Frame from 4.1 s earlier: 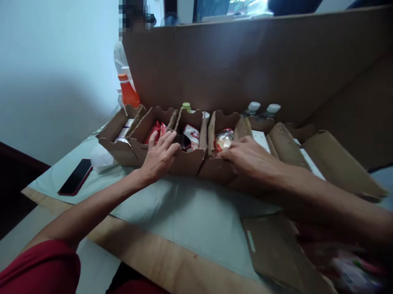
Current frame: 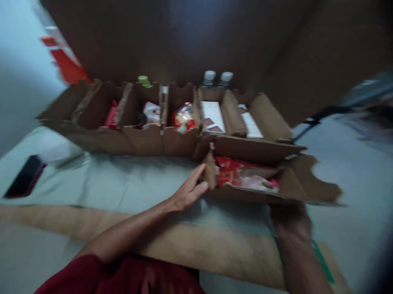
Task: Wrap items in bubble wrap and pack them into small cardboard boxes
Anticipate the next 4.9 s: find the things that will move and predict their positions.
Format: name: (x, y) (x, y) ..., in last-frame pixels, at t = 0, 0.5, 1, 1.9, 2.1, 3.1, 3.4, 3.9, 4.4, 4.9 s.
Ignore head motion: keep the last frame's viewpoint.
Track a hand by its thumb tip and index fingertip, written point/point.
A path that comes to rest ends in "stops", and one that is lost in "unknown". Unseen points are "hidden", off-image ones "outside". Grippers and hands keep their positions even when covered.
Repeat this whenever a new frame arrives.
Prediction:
cardboard box with red and pink snack packets: (261, 176) (218, 163) (218, 163) (218, 163) (218, 163) (249, 172) (244, 166) stops
bubble wrap sheet: (55, 147) (55, 147) (52, 143) (136, 207) (150, 205) (155, 208) (155, 208) (152, 202) (151, 207) (144, 200)
left hand: (207, 189)/(206, 168) (130, 239)/(143, 223) (41, 151)/(40, 156) (106, 200)/(111, 196) (121, 204)/(122, 192) (174, 159)/(175, 150) (145, 175)/(149, 170) (131, 200)/(139, 196) (122, 190)/(129, 188) (126, 182)/(137, 176)

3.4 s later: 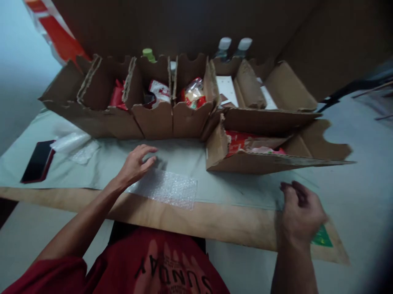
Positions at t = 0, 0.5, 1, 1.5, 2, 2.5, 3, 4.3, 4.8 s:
bubble wrap sheet: (165, 188) (162, 184) (162, 188) (155, 182) (152, 176) (153, 175) (151, 179) (159, 184) (230, 198)
left hand: (155, 158)/(158, 153) (142, 182)/(150, 179) (133, 173)/(139, 172) (135, 166)/(146, 159) (140, 215)/(149, 203) (135, 192)/(139, 181) (134, 198)/(140, 189) (151, 189)/(154, 180) (209, 198)/(217, 173)
right hand: (276, 182)/(279, 178) (175, 191)/(171, 185) (183, 178)/(183, 179) (152, 219)/(142, 211) (153, 203)/(149, 206) (157, 193)/(156, 179) (153, 194)/(149, 190) (159, 188)/(156, 185) (248, 198)/(239, 194)

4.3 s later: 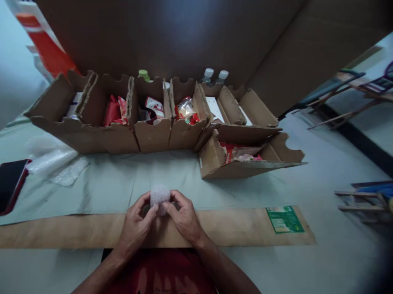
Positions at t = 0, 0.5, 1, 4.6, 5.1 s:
cardboard box with red and pink snack packets: (246, 154) (246, 154) (243, 154) (286, 195) (290, 158)
bubble wrap sheet: (160, 198) (248, 193) (254, 148) (284, 209) (292, 167)
left hand: (155, 204)/(156, 195) (216, 206)/(221, 183) (217, 172)/(225, 173) (290, 284)/(267, 220) (205, 199)/(211, 194)
right hand: (164, 203)/(161, 200) (250, 202)/(242, 199) (258, 149)/(251, 150) (292, 231)/(279, 210) (282, 182)/(283, 175)

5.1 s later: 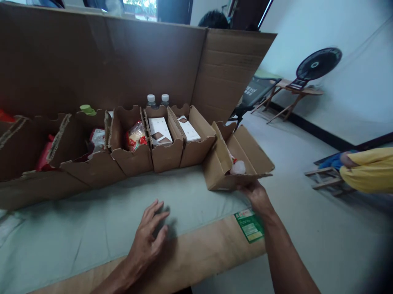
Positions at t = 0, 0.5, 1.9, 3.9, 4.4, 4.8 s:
cardboard box with red and pink snack packets: (235, 159) (223, 135) (214, 126) stops
cardboard box with white carton: (193, 133) (193, 133) (231, 214) (186, 168) stops
bubble wrap sheet: (238, 167) (224, 141) (219, 142) hidden hidden hidden
bubble wrap sheet: outside outside outside outside (23, 281) (41, 266)
left hand: (164, 225)/(170, 215) (162, 233)/(171, 227) (184, 231)/(175, 196) outside (30, 271)/(45, 266) (37, 284)/(45, 284)
right hand: (235, 184)/(236, 175) (223, 154)/(222, 148) (272, 253)/(275, 225) (78, 283)/(70, 280) (60, 266)/(72, 246) (125, 228)/(123, 223)

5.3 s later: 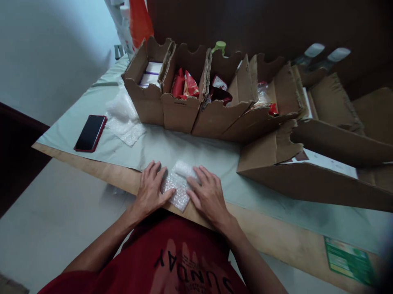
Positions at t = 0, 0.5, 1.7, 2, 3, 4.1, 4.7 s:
bubble wrap sheet: (179, 185) (202, 185) (227, 196) (224, 192) (240, 219) (215, 176) (208, 175)
left hand: (171, 187)/(167, 169) (180, 183)/(171, 160) (171, 171)/(171, 153) (196, 195)/(204, 179) (187, 160)/(188, 155) (191, 188)/(196, 173) (192, 190)/(197, 179)
right hand: (189, 189)/(185, 181) (225, 181)/(225, 171) (271, 217)/(277, 213) (214, 196)/(211, 183) (241, 247)/(246, 217) (215, 207)/(207, 198) (211, 201)/(205, 191)

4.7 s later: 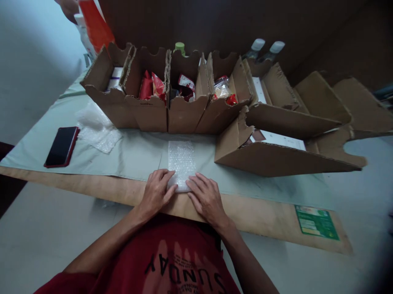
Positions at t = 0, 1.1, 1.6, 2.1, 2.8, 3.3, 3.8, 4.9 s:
cardboard box with white carton: (279, 145) (279, 145) (279, 145) (279, 145) (279, 145) (279, 145) (284, 152) (230, 160)
bubble wrap sheet: (181, 167) (181, 190) (197, 196) (351, 153) (322, 155) (323, 157) (330, 159) (268, 171)
left hand: (173, 185)/(176, 174) (180, 188)/(180, 181) (198, 206)/(202, 201) (207, 192)/(205, 184) (211, 190)/(209, 185) (224, 185)/(224, 179) (245, 179)/(236, 148) (192, 178)/(190, 160)
right hand: (191, 192)/(185, 184) (191, 190)/(193, 176) (206, 205)/(203, 190) (378, 155)/(385, 153) (333, 154)/(328, 153) (343, 154)/(335, 160) (303, 183)/(305, 177) (248, 198)/(258, 188)

